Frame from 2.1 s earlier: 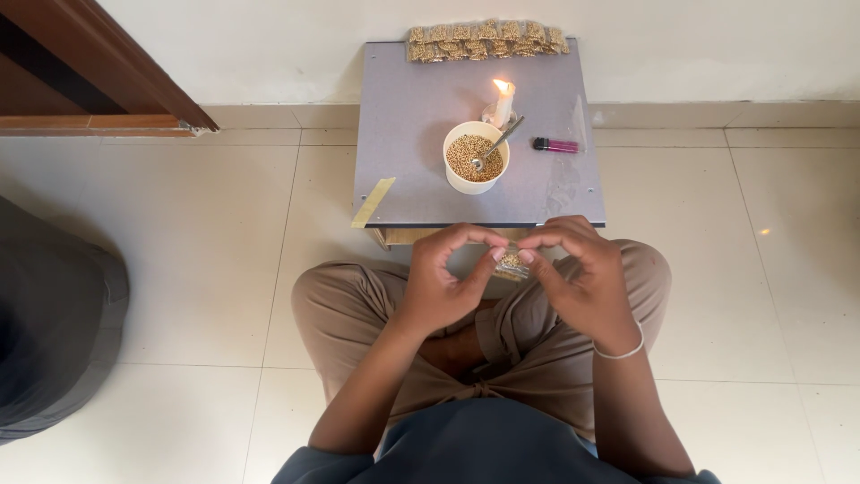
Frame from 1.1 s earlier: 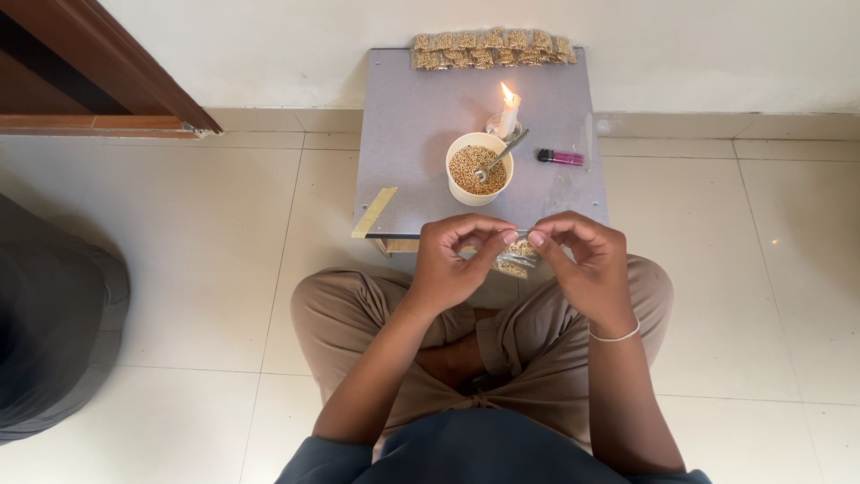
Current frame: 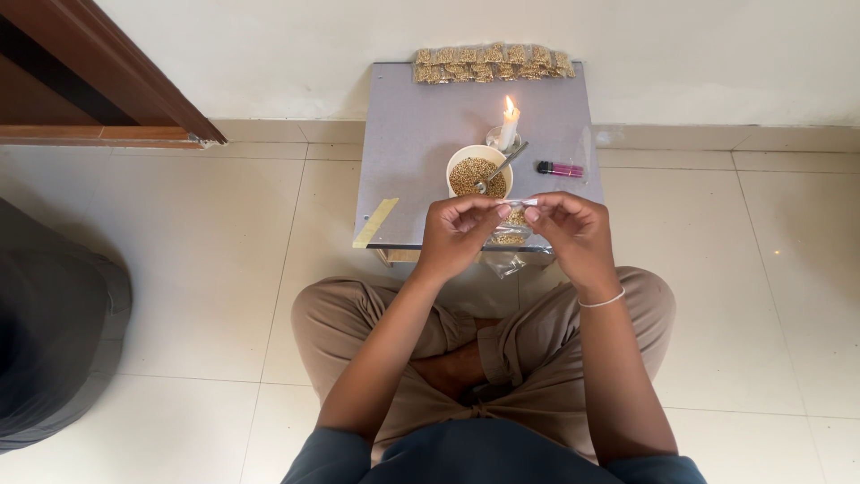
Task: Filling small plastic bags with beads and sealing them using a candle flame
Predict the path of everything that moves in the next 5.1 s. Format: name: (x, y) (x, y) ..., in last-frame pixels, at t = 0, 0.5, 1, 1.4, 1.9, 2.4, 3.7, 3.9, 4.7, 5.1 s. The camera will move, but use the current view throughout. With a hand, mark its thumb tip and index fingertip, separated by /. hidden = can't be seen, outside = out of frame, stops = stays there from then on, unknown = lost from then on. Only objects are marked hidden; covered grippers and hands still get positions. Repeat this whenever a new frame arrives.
clear plastic bag strip with beads: (509, 235) (511, 222) (509, 214) (505, 209) (528, 219) (528, 226) (510, 212) (508, 208) (506, 198) (511, 188)
left hand: (509, 211)/(508, 201) (509, 193)/(509, 183) (510, 183)/(509, 173) (502, 179)/(503, 168) (530, 297)/(536, 287) (497, 220)/(491, 183) (506, 179)/(507, 172) (503, 176)/(504, 171) (500, 164)/(500, 158) (495, 152)/(501, 152)
right hand: (524, 210)/(524, 205) (531, 196)/(532, 192) (531, 188)/(533, 184) (527, 179)/(527, 174) (557, 175)/(557, 169) (559, 188)/(557, 186) (533, 185)/(533, 178) (530, 183)/(531, 177) (531, 170)/(529, 163) (535, 153)/(528, 151)

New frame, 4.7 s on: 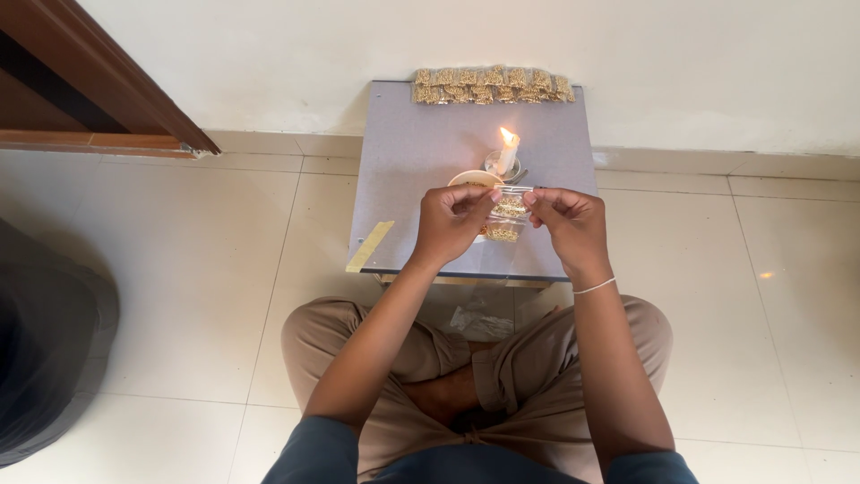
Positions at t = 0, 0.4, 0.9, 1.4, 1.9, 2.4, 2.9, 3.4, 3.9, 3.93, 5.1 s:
clear plastic bag strip with beads: (503, 229) (508, 218) (507, 201) (502, 197) (510, 195) (522, 192) (523, 189) (513, 188) (500, 187) stops
left hand: (497, 196)/(498, 189) (493, 182)/(499, 182) (485, 159)/(489, 161) (480, 154)/(481, 159) (489, 151)/(488, 156) (508, 148)/(507, 154) (511, 146)/(510, 154) (497, 147)/(496, 153) (486, 145)/(484, 154) stops
right hand: (529, 201)/(527, 193) (533, 183)/(526, 181) (523, 160)/(520, 158) (513, 156)/(510, 154) (522, 154)/(518, 152) (541, 154)/(538, 150) (542, 153)/(539, 151) (529, 151)/(526, 150) (514, 149)/(513, 150) stops

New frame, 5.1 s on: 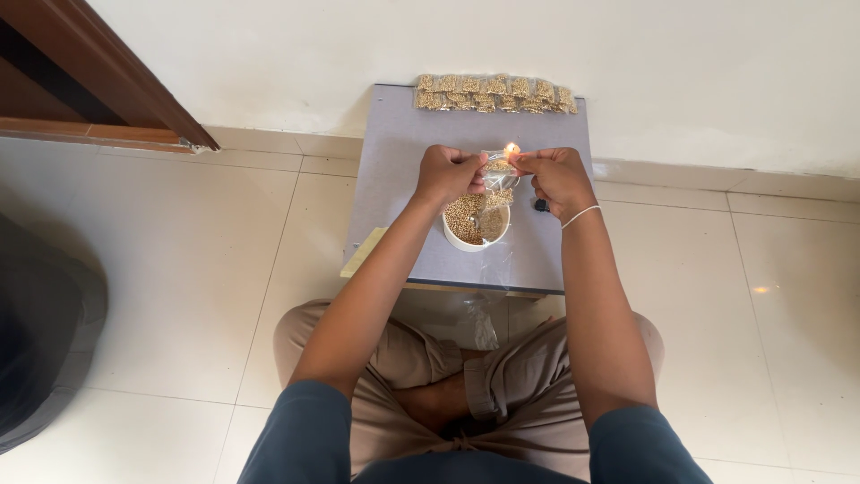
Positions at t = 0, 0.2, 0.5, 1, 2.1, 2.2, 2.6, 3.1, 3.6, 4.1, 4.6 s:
clear plastic bag strip with beads: (499, 196) (509, 197) (508, 193) (504, 195) (519, 195) (532, 198) (528, 224) (538, 256) (548, 292) (548, 370) (554, 405)
left hand: (483, 155)/(482, 163) (496, 156)/(496, 163) (494, 155)/(494, 163) (491, 155)/(492, 164) (509, 155)/(509, 159) (514, 159)/(518, 157) (517, 195)/(523, 191) (524, 230)/(532, 229) (540, 279)/(535, 243) (561, 339)/(560, 319) (566, 381)/(567, 353)
right hand: (515, 163)/(512, 160) (529, 163)/(526, 162) (526, 160)/(523, 161) (523, 160)/(520, 161) (545, 160)/(541, 160) (554, 161)/(550, 160) (559, 203)/(559, 199) (571, 233)/(576, 231) (579, 260)/(584, 258) (589, 327)/(605, 300) (595, 341)/(603, 332)

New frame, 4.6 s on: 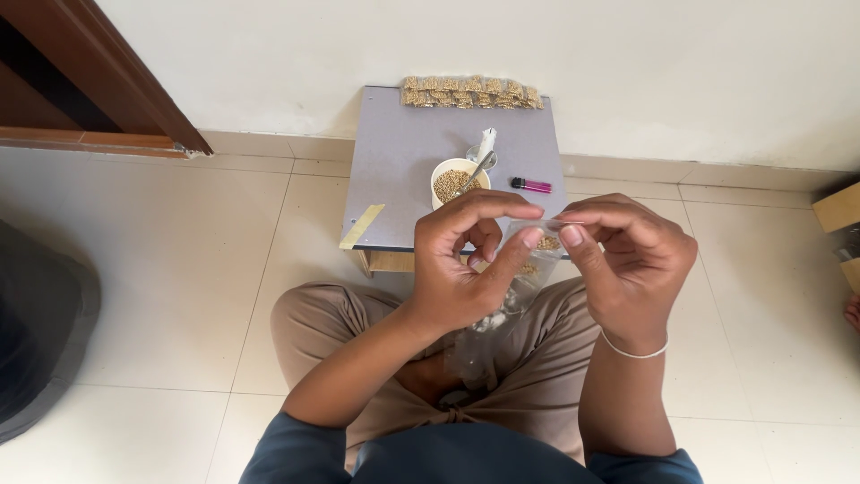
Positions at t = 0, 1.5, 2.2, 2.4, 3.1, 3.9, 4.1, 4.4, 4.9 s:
clear plastic bag strip with beads: (532, 266) (508, 237) (480, 200) (475, 194) (453, 223) (468, 250) stops
pink lighter: (531, 186) (531, 186) hidden hidden (534, 149) (524, 144) (513, 139) stops
left hand: (539, 233)/(538, 209) (511, 191)/(511, 166) (480, 158)/(479, 153) (471, 159)/(471, 154) (451, 204)/(451, 200) (472, 238)/(472, 233) stops
right hand: (560, 221)/(566, 214) (546, 192)/(551, 193) (511, 163)/(507, 162) (499, 162)/(494, 161) (529, 156)/(536, 146) (512, 137)/(523, 160) (518, 133)/(521, 161) (507, 132)/(512, 158) (516, 132)/(518, 158)

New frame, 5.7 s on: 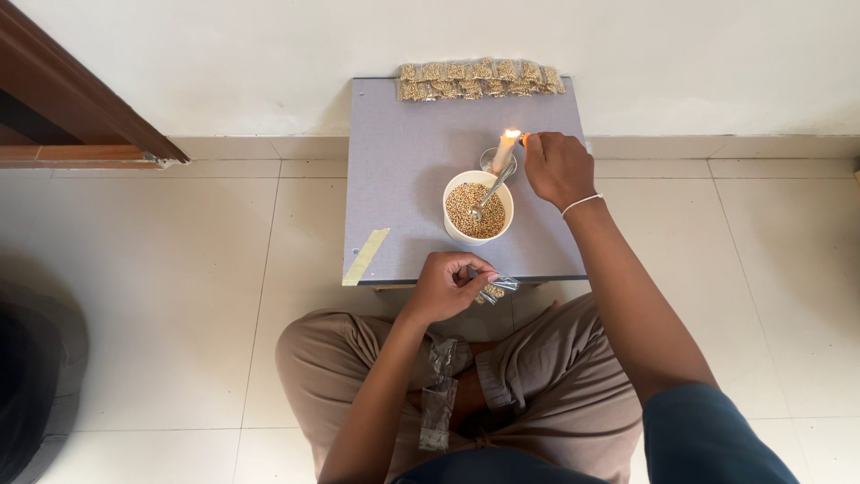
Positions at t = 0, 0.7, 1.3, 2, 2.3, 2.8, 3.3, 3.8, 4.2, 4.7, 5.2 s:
pink lighter: (525, 140) (524, 143) (524, 144) (527, 146) (537, 149) (556, 176) (562, 176) (561, 181) (561, 179) (568, 173) (596, 162)
right hand: (532, 142)/(533, 172) (533, 143)/(532, 173) (534, 143)/(532, 174) (539, 143)/(535, 175) (544, 146)/(537, 176) (564, 176)/(554, 198) (570, 174)/(560, 201) (564, 177)/(561, 206) (563, 176)/(560, 205) (572, 171)/(564, 199) (604, 161)/(581, 173)

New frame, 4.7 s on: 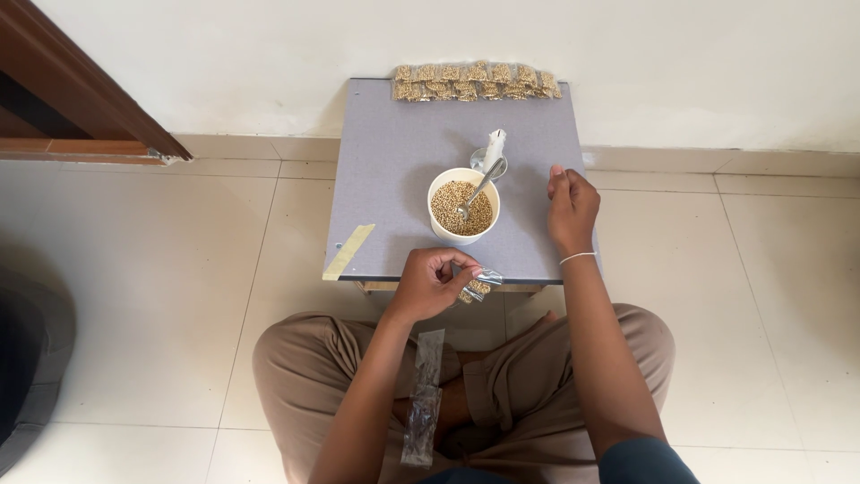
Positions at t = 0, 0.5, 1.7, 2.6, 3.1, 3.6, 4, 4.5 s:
clear plastic bag strip with beads: (477, 286) (477, 286) (477, 288) (477, 287) (480, 287) (502, 241) (501, 238) (510, 248)
pink lighter: (555, 173) (582, 161) (542, 146) (510, 136) (547, 157) hidden hidden hidden
left hand: (474, 274)/(479, 268) (475, 274)/(479, 267) (474, 275)/(479, 268) (473, 272)/(478, 266) (478, 275)/(482, 268) (496, 219)/(497, 213) (498, 202)/(498, 192) (520, 204)/(523, 195)
right hand: (558, 171)/(551, 200) (590, 160)/(568, 173) (529, 142)/(545, 165) (520, 138)/(529, 164) (534, 152)/(549, 168) (561, 183)/(523, 187) (534, 193)/(529, 197) (531, 202)/(528, 198)

